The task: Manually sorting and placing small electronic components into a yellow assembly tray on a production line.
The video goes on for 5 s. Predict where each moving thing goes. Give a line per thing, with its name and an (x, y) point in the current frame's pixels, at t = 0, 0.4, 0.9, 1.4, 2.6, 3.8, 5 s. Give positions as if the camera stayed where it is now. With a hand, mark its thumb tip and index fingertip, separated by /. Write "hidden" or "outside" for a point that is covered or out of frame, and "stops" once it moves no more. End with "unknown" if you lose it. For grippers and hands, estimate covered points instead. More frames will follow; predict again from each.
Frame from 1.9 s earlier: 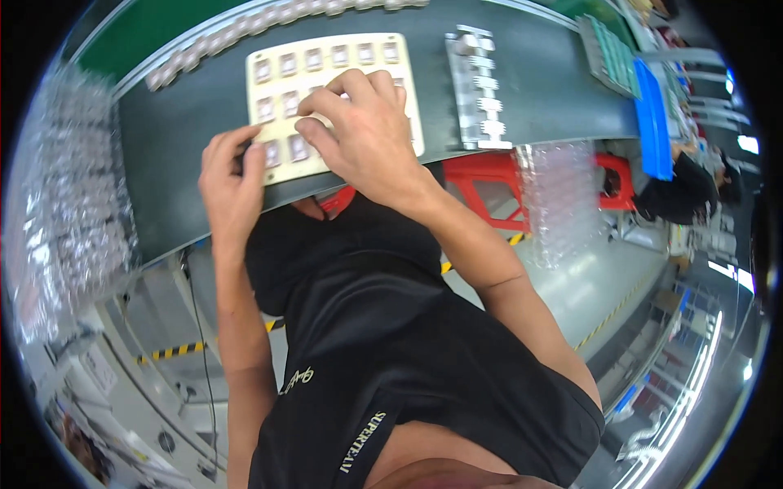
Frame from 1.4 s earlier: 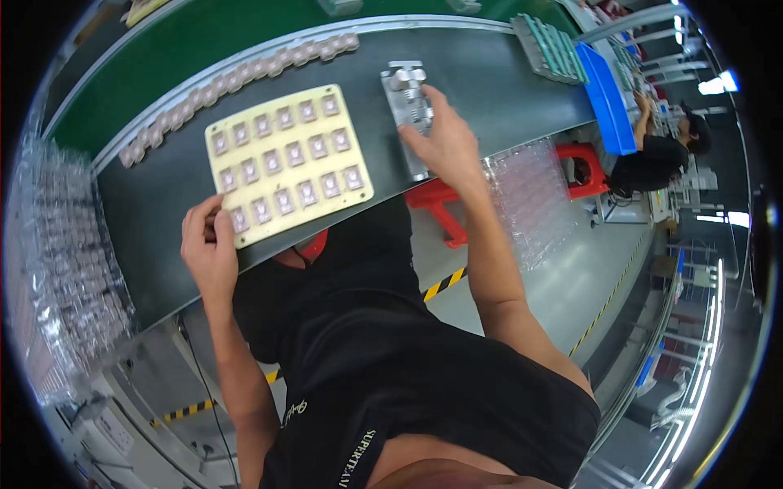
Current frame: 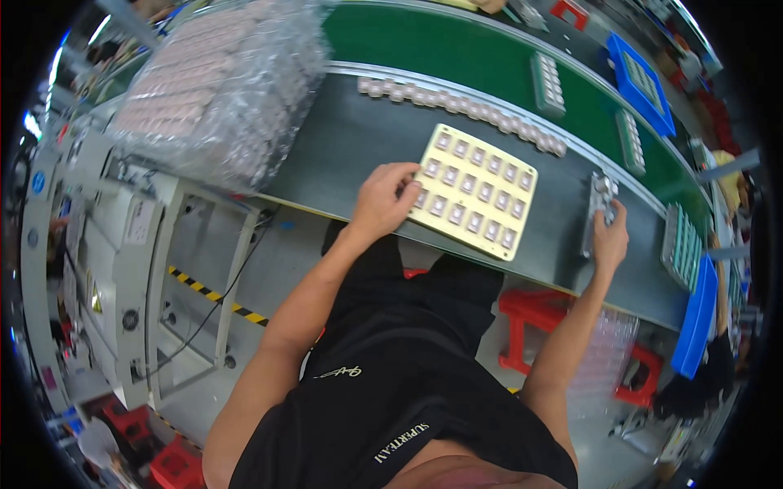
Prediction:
small pink component: (599, 185) (598, 185) (596, 185) (595, 186) (597, 181) (474, 158) (380, 148)
left hand: (415, 184)/(415, 168) (419, 182)/(418, 168) (402, 185)/(406, 169) (397, 190)/(402, 174) (396, 188)/(400, 174) (438, 175)/(435, 144) (375, 148)/(381, 134)
right hand: (600, 211)/(614, 202) (603, 215)/(616, 205) (601, 202)/(611, 202) (607, 188)/(604, 191) (598, 189)/(602, 177) (490, 164)/(487, 149) (383, 132)/(378, 123)

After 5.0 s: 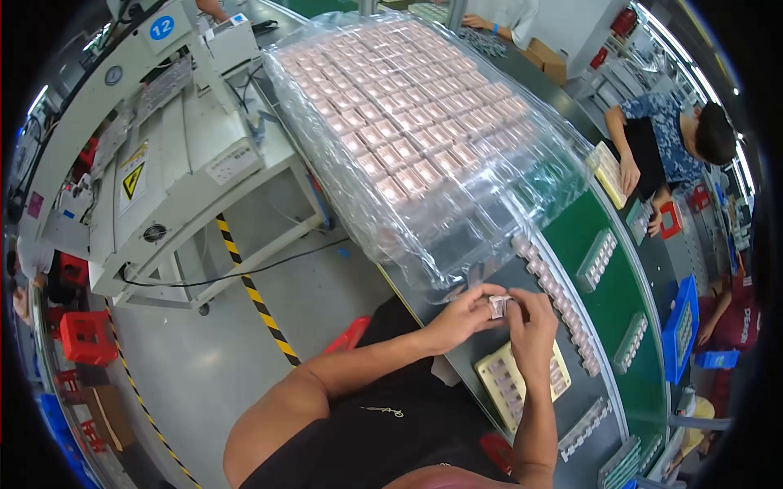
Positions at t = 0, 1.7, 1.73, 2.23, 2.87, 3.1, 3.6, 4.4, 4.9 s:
green and silver fixture with parts: (596, 259) (596, 259) (596, 259) (596, 259) (596, 259) (596, 259) (596, 259) (596, 259) (575, 226)
small pink component: (498, 307) (539, 187) (531, 175) (464, 146) hidden hidden hidden hidden hidden
small pink component: hidden hidden hidden hidden (487, 284) (503, 298) (546, 167) (481, 117) hidden
left hand: (494, 304)/(503, 291) (469, 275)/(475, 266) (469, 276)/(475, 266) (475, 286)/(484, 273) (483, 281)/(492, 259) (499, 292)/(507, 264) (464, 279)/(473, 263) (466, 283)/(472, 278) (462, 281)/(464, 278)
right hand: (512, 304)/(513, 292) (548, 198)/(550, 189) (537, 185)/(538, 174) (472, 142)/(474, 137) (506, 300)/(511, 268) (504, 319)/(506, 284) (557, 184)/(555, 160) (485, 132)/(478, 118) (529, 233)/(543, 208)

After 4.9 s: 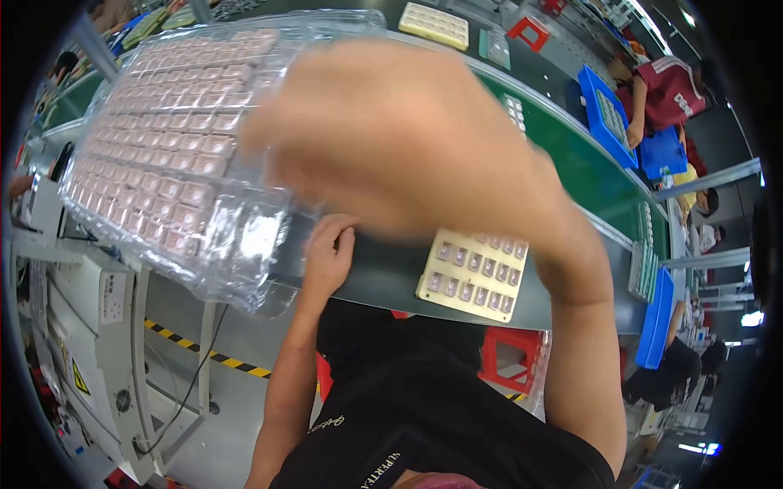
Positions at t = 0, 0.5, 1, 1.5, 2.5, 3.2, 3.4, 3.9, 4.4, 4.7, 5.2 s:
green and silver fixture with parts: (385, 84) (399, 78) (374, 68) (407, 68) (596, 259) stops
green and silver fixture with parts: (513, 114) (513, 114) (513, 114) (513, 114) (513, 114) (513, 114) (470, 104) (526, 117) (629, 257) (609, 261) (599, 263)
left hand: (350, 229)/(351, 224) (349, 227)/(355, 220) (334, 224)/(339, 218) (341, 223)/(346, 215) (411, 185)/(416, 181) (456, 193)/(459, 190) (451, 192)/(455, 190) (449, 190)/(451, 186) (442, 186)/(444, 182) (434, 182)/(437, 178) (437, 181)/(437, 177)
right hand: (298, 181)/(292, 139) (387, 77)/(419, 61) (344, 84)/(374, 57) (397, 81)/(416, 55) (591, 270)/(610, 248) (504, 134)/(522, 119) (438, 109)/(475, 91) (500, 115)/(527, 93) (618, 260)/(639, 246) (602, 263)/(619, 246) (596, 250)/(610, 245)

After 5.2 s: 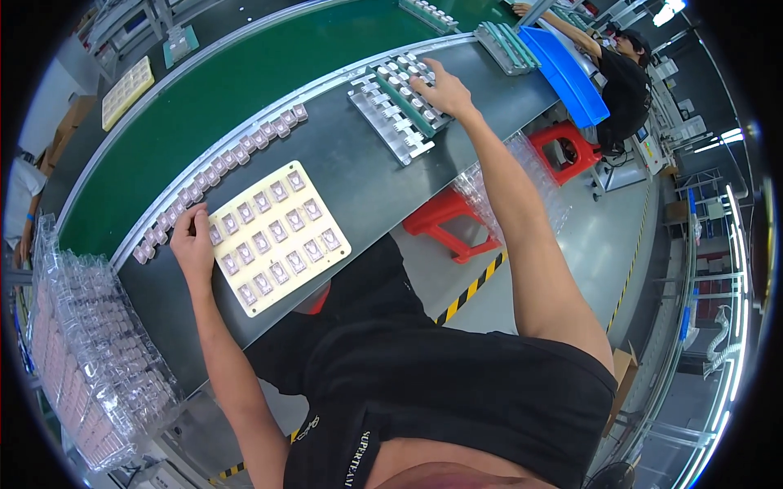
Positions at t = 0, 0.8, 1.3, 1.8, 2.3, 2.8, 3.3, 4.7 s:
silver metal fixture: (389, 120) (389, 120) (358, 141) (359, 150) (376, 146) (466, 70) (469, 47) (451, 41)
green and silver fixture with parts: (426, 88) (399, 104) stops
left hand: (199, 212)/(201, 207) (203, 211)/(205, 205) (204, 210)/(206, 204) (197, 214)/(200, 207) (194, 218)/(196, 210) (193, 222)/(196, 215) (184, 241)/(187, 235) (198, 204)/(202, 199)
right hand: (411, 81)/(427, 61) (379, 118)/(391, 89) (371, 154)/(378, 122) (370, 171)/(376, 140) (396, 162)/(400, 129) (468, 69)/(477, 61) (465, 34)/(474, 31) (306, 148)/(299, 150)

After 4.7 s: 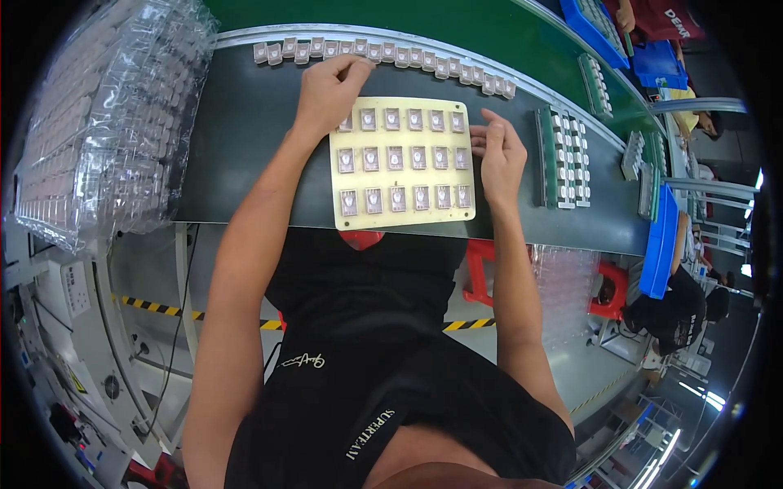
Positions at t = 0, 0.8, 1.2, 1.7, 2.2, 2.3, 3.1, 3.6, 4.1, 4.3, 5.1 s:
left hand: (363, 66)/(365, 66) (354, 51)/(368, 59) (361, 58)/(372, 67) (366, 58)/(374, 70) (367, 58)/(377, 68) (367, 58)/(377, 68) (366, 56)/(379, 39) (274, 311)/(449, 292) (265, 353)/(448, 354) (287, 402)/(454, 404) (114, 81)/(169, 41)
right hand: (495, 119)/(481, 113) (466, 76)/(447, 79) (473, 79)/(450, 82) stops

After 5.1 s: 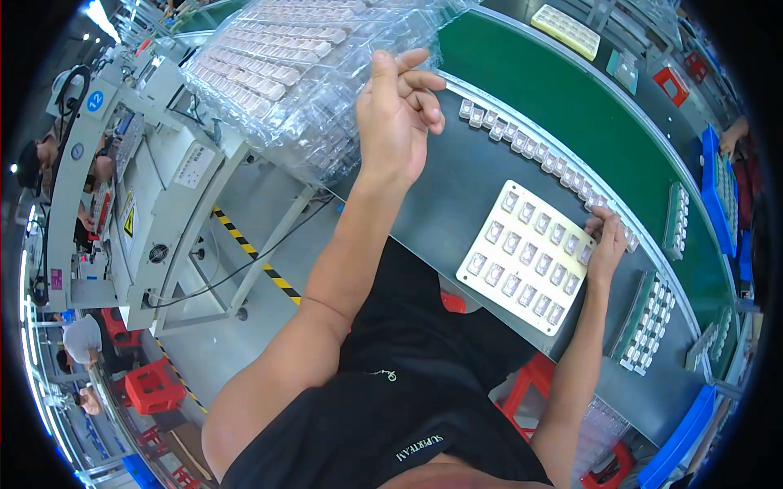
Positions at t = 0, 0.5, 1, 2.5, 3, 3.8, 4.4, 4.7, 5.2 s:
left hand: (374, 52)/(422, 55) (379, 54)/(411, 63) (364, 39)/(405, 62) (521, 163)/(525, 163) (519, 163)/(523, 163) (476, 114)/(467, 135) (487, 128)/(507, 122) (504, 151)/(521, 123) (503, 166)/(531, 130)

